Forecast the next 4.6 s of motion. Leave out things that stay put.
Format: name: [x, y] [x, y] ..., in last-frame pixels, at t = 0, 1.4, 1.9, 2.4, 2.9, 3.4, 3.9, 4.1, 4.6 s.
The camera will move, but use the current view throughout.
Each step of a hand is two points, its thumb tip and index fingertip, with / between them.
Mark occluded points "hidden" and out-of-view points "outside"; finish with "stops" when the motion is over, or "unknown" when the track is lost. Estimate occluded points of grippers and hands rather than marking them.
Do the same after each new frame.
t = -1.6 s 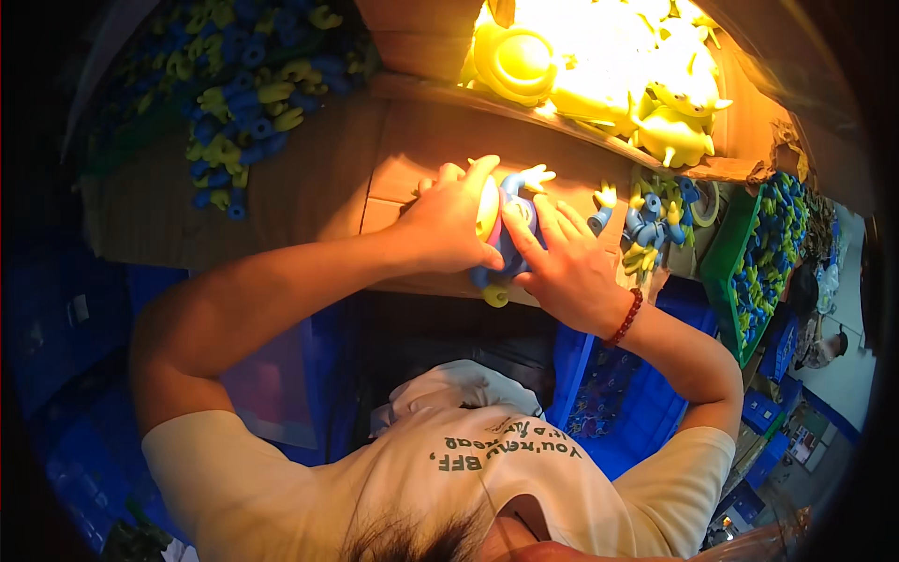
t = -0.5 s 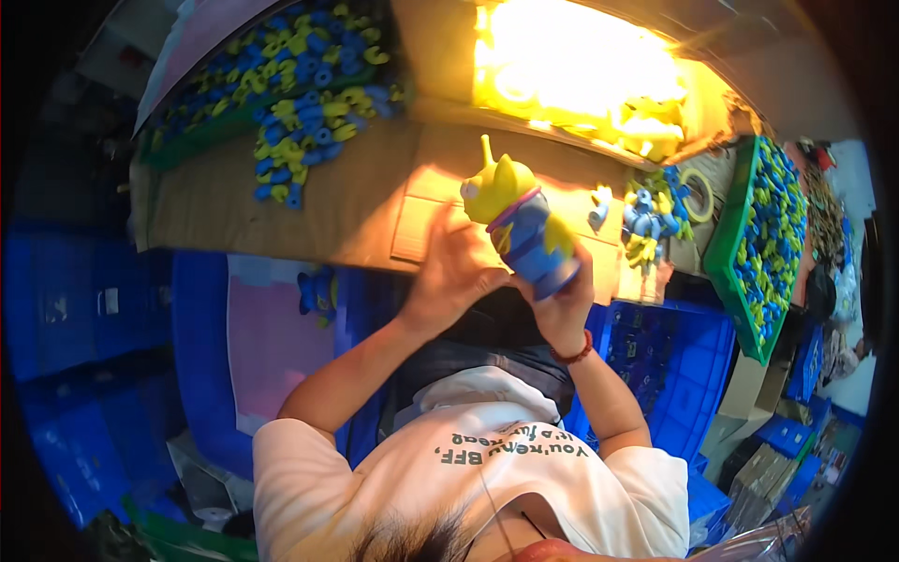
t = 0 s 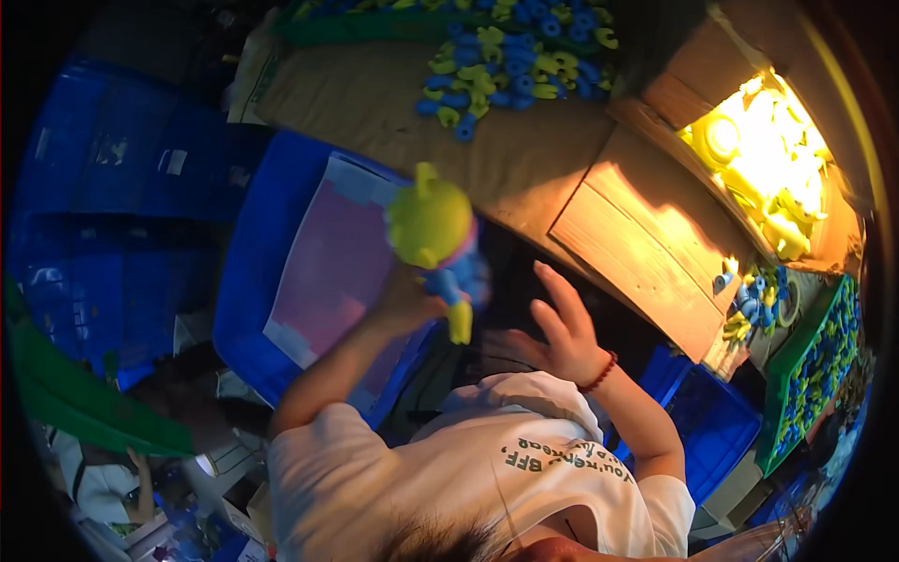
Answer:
assembled green and blue alien toy: [440, 253] hidden hidden hidden hidden [393, 285] stops
blue toy body shell with wires: hidden hidden hidden [565, 455] [639, 473] [692, 285] [655, 267] stops
left hand: [457, 308]/[442, 233] [390, 293]/[395, 264] [615, 290]/[648, 279] [637, 308]/[660, 277] [636, 313]/[675, 294] [691, 303]/[692, 235] [623, 281]/[657, 210] [616, 280]/[670, 230] [616, 283]/[665, 234]
right hand: [520, 332]/[536, 293] [713, 403]/[727, 391] [635, 421]/[638, 419] [546, 460]/[582, 451] [621, 474]/[659, 466] [668, 322]/[706, 259] [652, 331]/[682, 258] [663, 323]/[680, 256] [681, 319]/[693, 252]

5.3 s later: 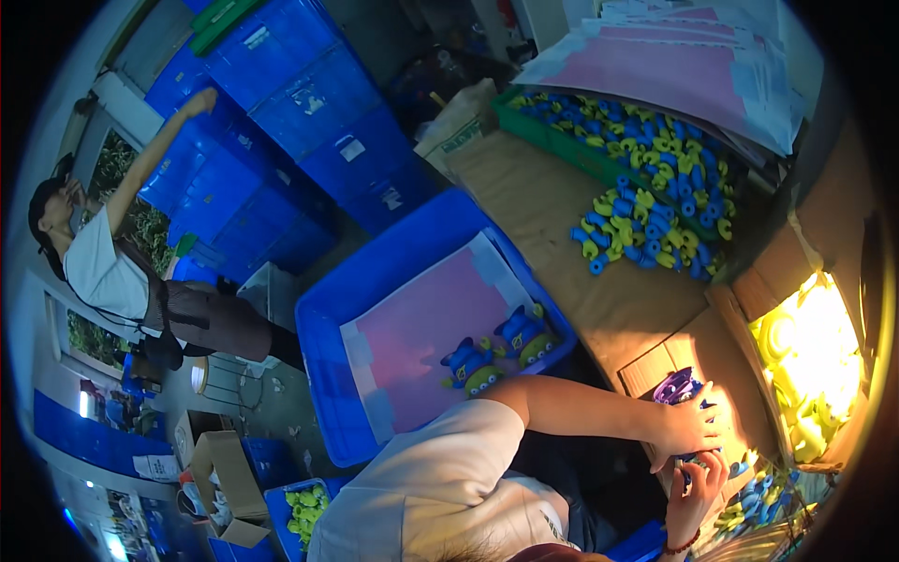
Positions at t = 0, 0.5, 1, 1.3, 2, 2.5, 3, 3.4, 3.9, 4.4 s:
blue toy body shell with wires: [684, 410] [678, 413] [698, 437] [690, 437] [685, 420] stops
left hand: [650, 470]/[715, 447] [651, 463]/[712, 444] [675, 454]/[709, 436] [677, 440]/[686, 441] [685, 448]/[695, 442] [682, 455]/[682, 445] [684, 433]/[689, 433] stops
right hand: [679, 481]/[687, 475] [673, 476]/[677, 473] [689, 486]/[705, 476] [695, 467]/[700, 459] [695, 463]/[694, 458] [710, 460]/[707, 456] [708, 452]/[706, 447] [691, 452]/[690, 451] [689, 447]/[693, 443] [688, 448]/[697, 441]

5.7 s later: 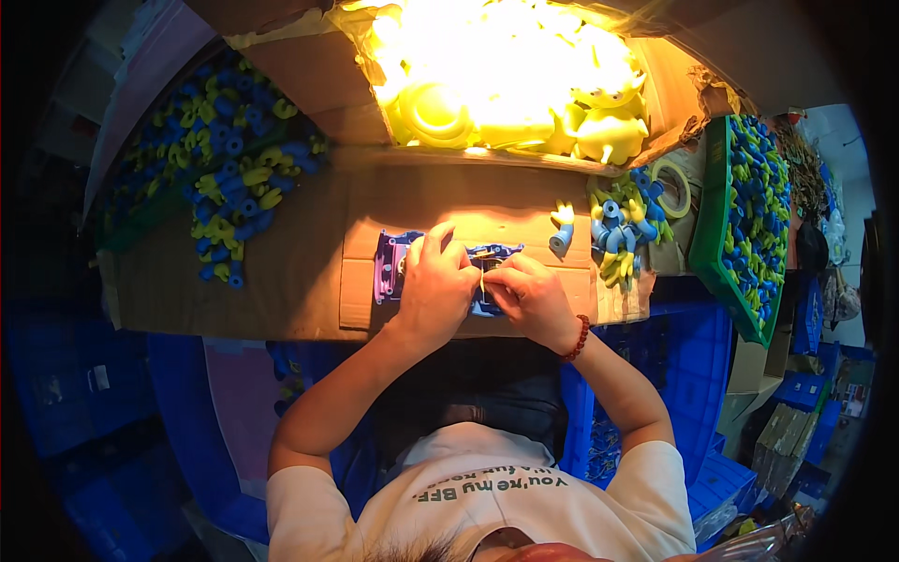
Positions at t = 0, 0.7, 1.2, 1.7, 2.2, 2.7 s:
blue toy arm with green hand: [562, 230] [562, 230] [538, 222] [513, 214] [433, 219] hidden
blue toy arm with green hand: hidden hidden hidden [286, 246] [391, 328] [422, 308]
left hand: [475, 282]/[468, 281] [420, 304]/[449, 225] [269, 196]/[267, 171] [297, 246]/[293, 226] [383, 326]/[401, 314] [417, 301]/[435, 301]
right hand: [487, 292]/[488, 284] [523, 317]/[517, 251] [571, 239]/[555, 222] [526, 226]/[509, 206] [454, 221]/[425, 208] [454, 222]/[419, 206]

